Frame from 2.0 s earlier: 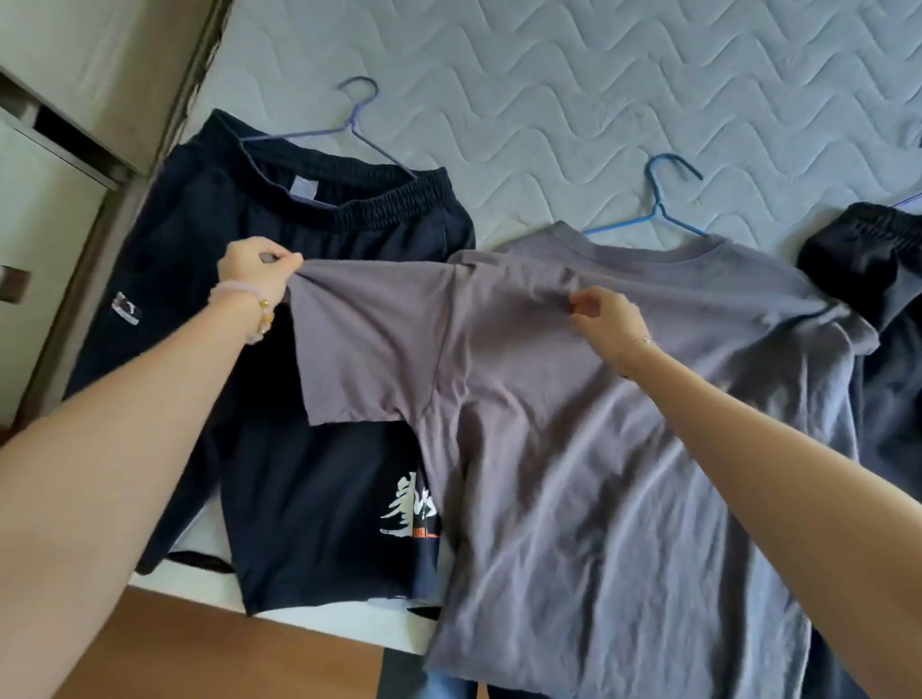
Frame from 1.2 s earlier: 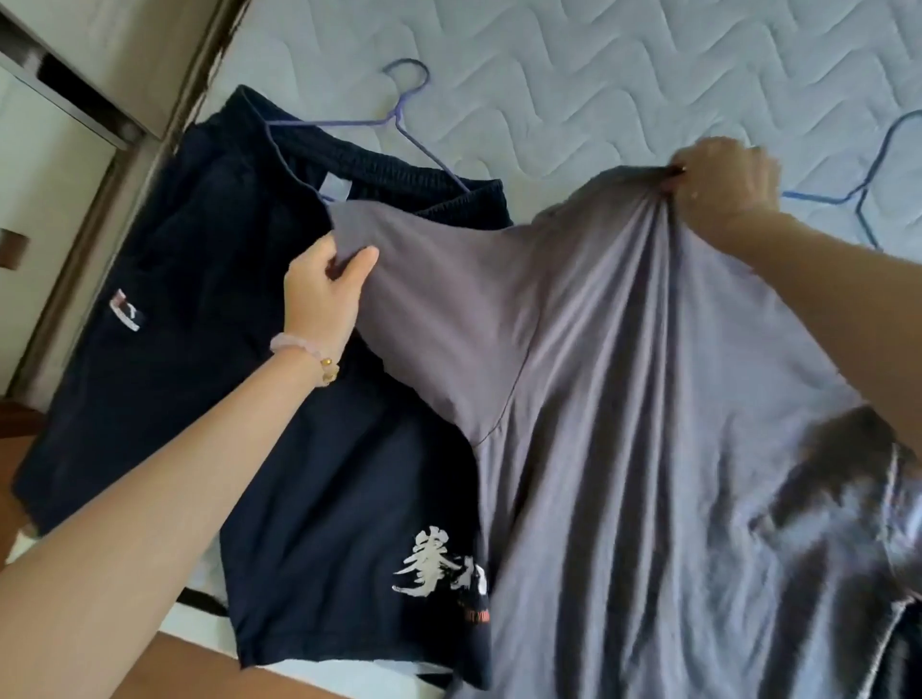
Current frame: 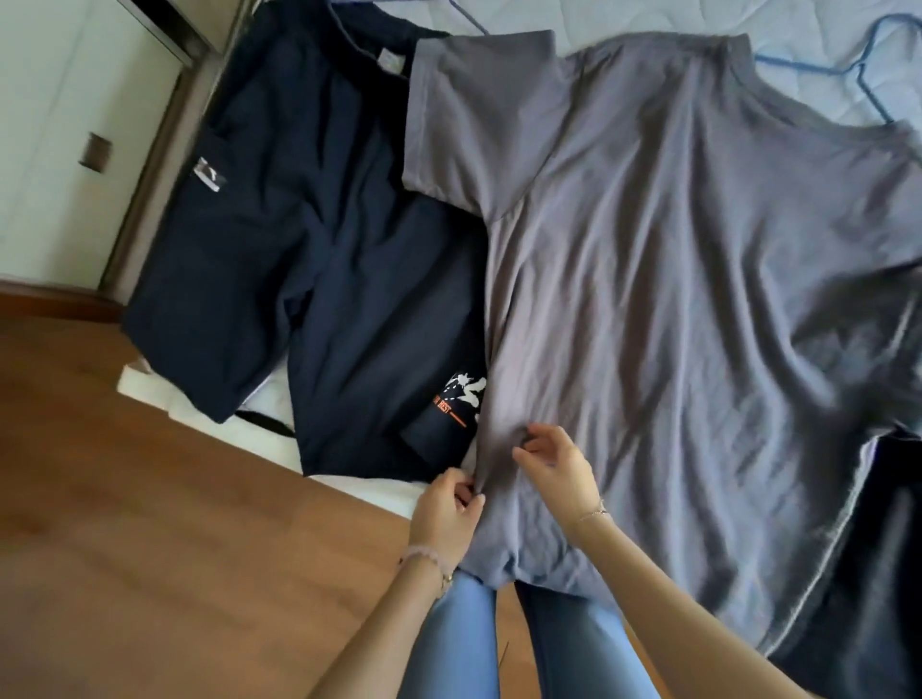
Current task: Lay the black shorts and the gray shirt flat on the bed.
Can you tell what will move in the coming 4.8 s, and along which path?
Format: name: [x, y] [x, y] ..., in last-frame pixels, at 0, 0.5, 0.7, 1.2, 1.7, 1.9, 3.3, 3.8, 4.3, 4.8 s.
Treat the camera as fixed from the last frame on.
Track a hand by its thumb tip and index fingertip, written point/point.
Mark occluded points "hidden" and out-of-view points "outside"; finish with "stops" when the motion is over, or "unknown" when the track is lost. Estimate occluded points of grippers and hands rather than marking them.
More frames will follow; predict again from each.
gray T-shirt on blue hanger: [691, 310] [717, 314] [740, 320] [738, 330] [706, 333] [669, 334] [568, 307] [559, 344] [548, 348] [540, 333]
left hand: [479, 494]/[475, 486] [487, 536]/[498, 525] [434, 435]/[416, 395] [552, 538]/[564, 532] [474, 514]/[475, 529] [339, 469]/[344, 469] [494, 543]/[475, 510] [842, 297]/[844, 274] [913, 161]/[898, 156] outside
right hand: [514, 451]/[524, 432] [580, 461]/[588, 481] [629, 468]/[620, 477] [633, 465]/[616, 473] [554, 473]/[548, 498] [530, 501]/[538, 467] [832, 648]/[814, 632] outside/[896, 442] [900, 408]/[897, 396] outside

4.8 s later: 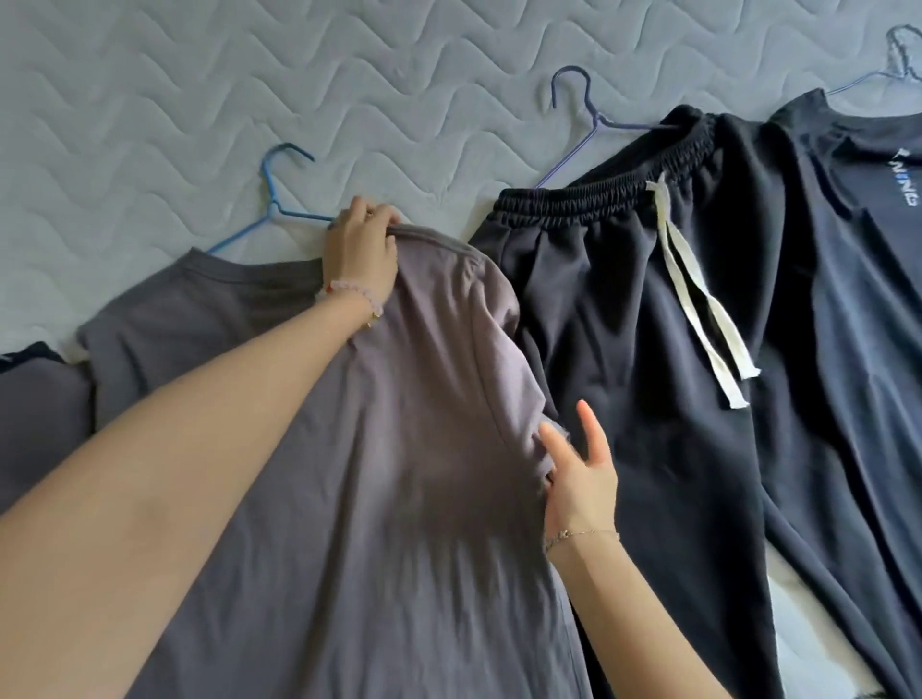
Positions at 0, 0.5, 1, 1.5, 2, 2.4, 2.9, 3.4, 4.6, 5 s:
gray T-shirt on blue hanger: [324, 497] [294, 539] [303, 545] [326, 542] [561, 354] stops
black drawstring pants on purple hanger: [691, 418] [691, 418] [691, 418] [691, 418] [691, 418] [667, 436] [655, 435] stops
black Li-Ning T-shirt on blue hanger: [872, 368] [872, 368] [872, 368] [872, 368] [872, 368] [872, 368] [872, 368] [907, 368] [882, 377] [897, 386]
left hand: [386, 235]/[391, 223] [347, 347]/[356, 350] [420, 350]/[441, 345] [536, 288]/[538, 232] outside outside outside [877, 684]/[855, 659] [917, 669]/outside [903, 528]/[879, 519]
right hand: [537, 426]/[573, 393] [442, 577]/[412, 561] [461, 491]/[452, 468] [672, 379]/[667, 342] [743, 673]/[745, 679] [768, 684]/outside outside outside outside outside

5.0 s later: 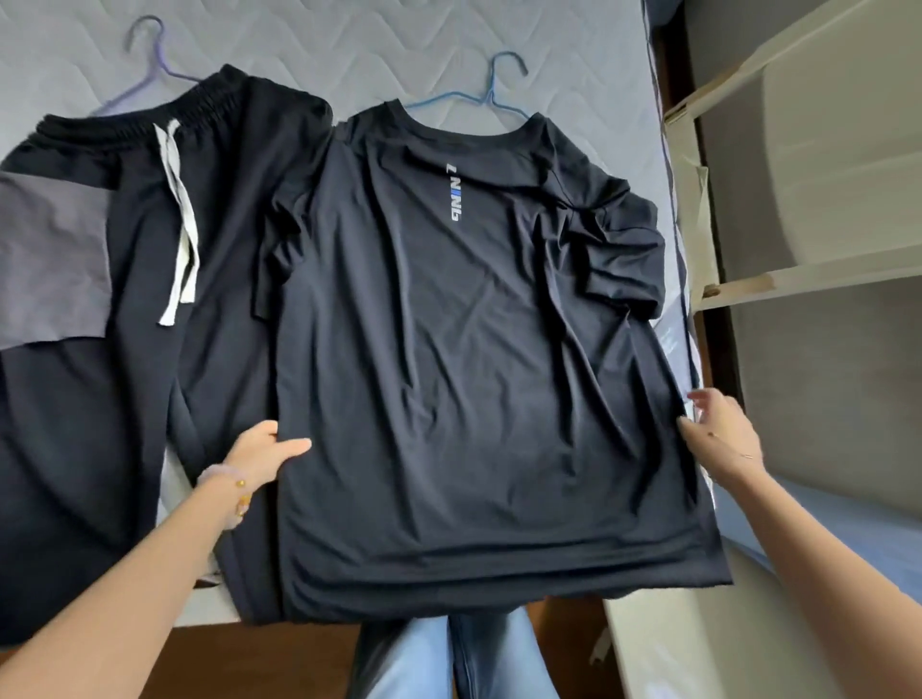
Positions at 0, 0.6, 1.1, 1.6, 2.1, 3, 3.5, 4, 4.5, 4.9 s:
black Li-Ning T-shirt on blue hanger: [475, 360] [472, 355] [477, 346] [475, 363] [495, 332] [522, 300] [500, 311] [493, 320] [494, 293] [530, 308]
left hand: [307, 450]/[304, 443] [282, 230]/[298, 259] [238, 229]/[240, 241] [335, 198]/[333, 183] [579, 159]/[595, 145] [562, 101]/[572, 75] [419, 179]/[421, 156] [240, 218]/[244, 218] [321, 234]/[326, 224] [388, 336]/[415, 300]
right hand: [684, 421]/[680, 405] [596, 262]/[630, 254] [747, 188]/[751, 183] [676, 230]/[694, 226] [672, 231]/[697, 241] [721, 259]/[740, 251] [672, 243]/[669, 216] [493, 247]/[491, 214] [372, 171]/[346, 130] [445, 209]/[425, 215]

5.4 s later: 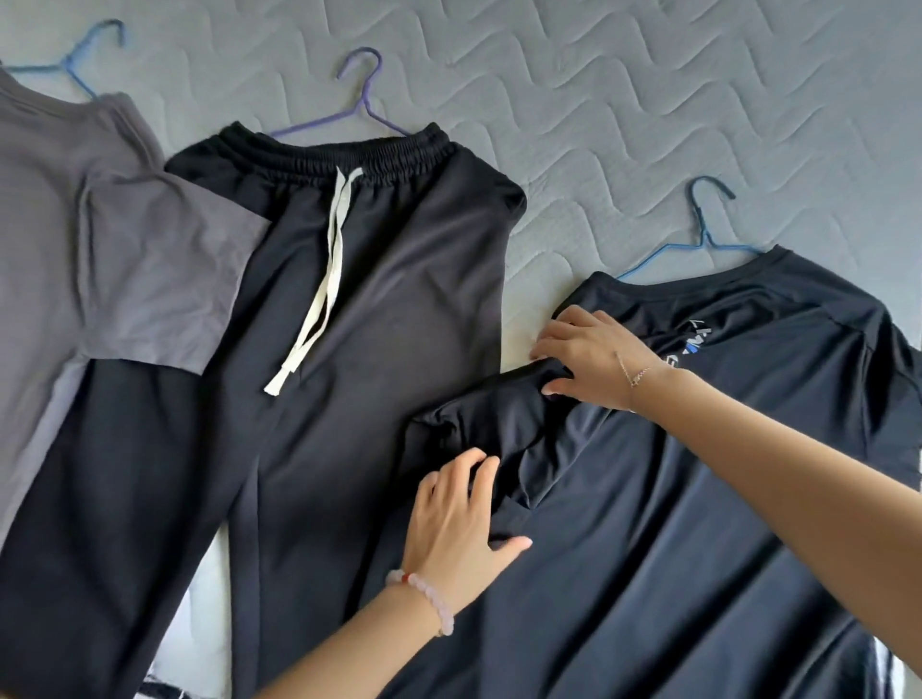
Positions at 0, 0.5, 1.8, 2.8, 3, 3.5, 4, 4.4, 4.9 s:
black Li-Ning T-shirt on blue hanger: [677, 519] [644, 507] [639, 477] [617, 504] [613, 499] [610, 497] [613, 493] [623, 562] [623, 562]
left hand: [526, 553]/[490, 475] [398, 402]/[389, 418] [362, 204]/[372, 210] outside outside outside outside outside outside
right hand: [540, 380]/[529, 345] [548, 312]/[551, 311] [593, 227]/[596, 192] outside outside outside outside outside outside

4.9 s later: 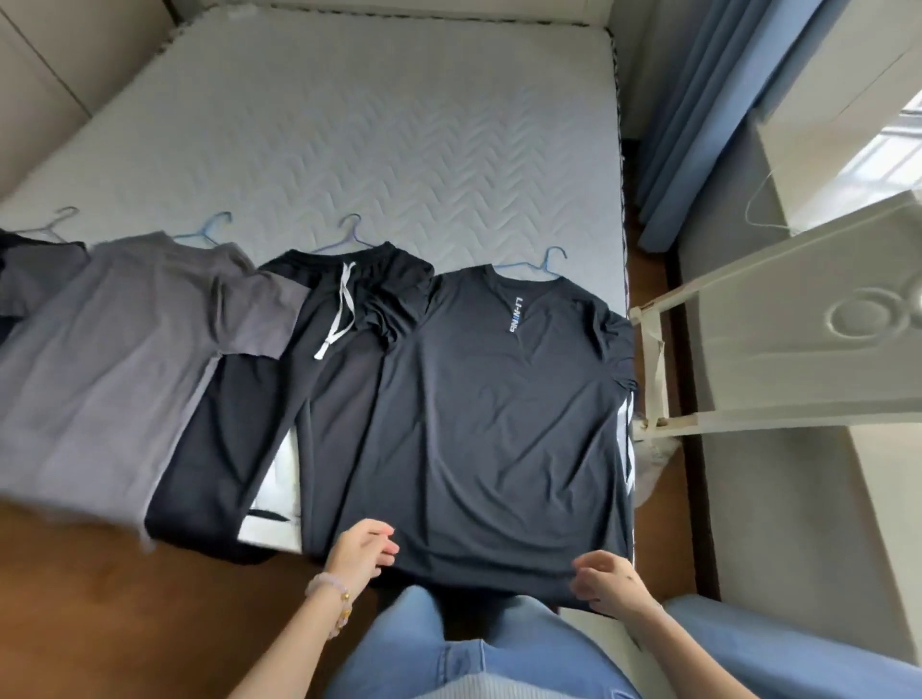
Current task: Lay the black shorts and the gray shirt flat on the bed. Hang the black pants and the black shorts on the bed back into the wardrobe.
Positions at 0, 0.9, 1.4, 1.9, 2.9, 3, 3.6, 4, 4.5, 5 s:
black printed shorts on purple hanger: [17, 252] [17, 252] [17, 252] [17, 252] [17, 252] [17, 252] [17, 252] outside outside outside

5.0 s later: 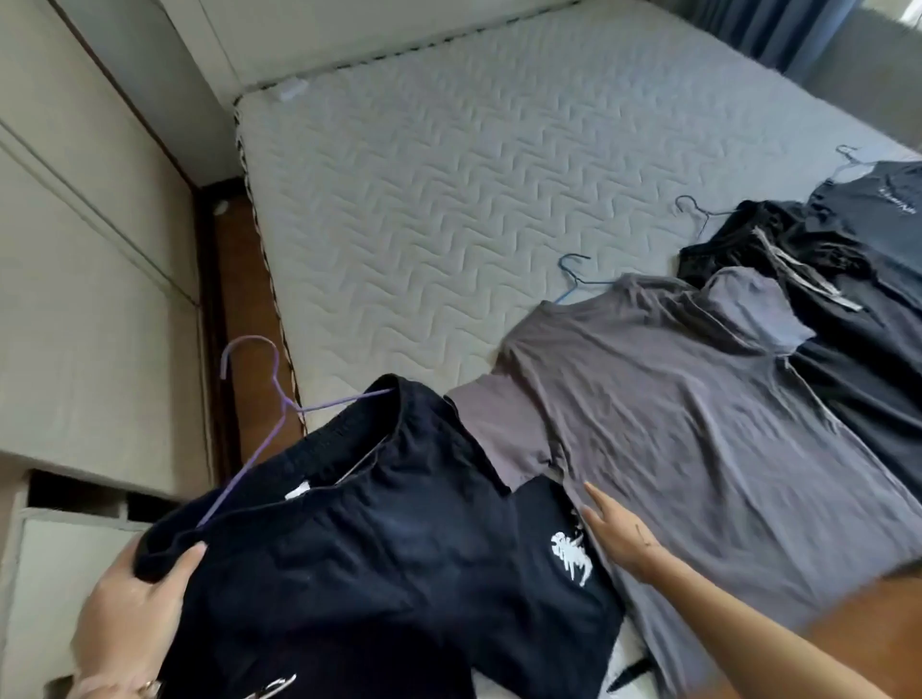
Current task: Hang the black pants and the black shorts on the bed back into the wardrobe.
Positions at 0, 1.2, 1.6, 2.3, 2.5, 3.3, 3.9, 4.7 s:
black printed shorts on purple hanger: [382, 591] outside outside outside outside outside [798, 351] [818, 344]
black drawstring pants on purple hanger: [850, 339] [850, 339] [850, 339] [850, 339] [850, 339] [850, 339] [803, 340] [824, 309]
left hand: [194, 547]/[175, 536] outside outside unknown
right hand: [580, 508]/[586, 483] outside outside unknown

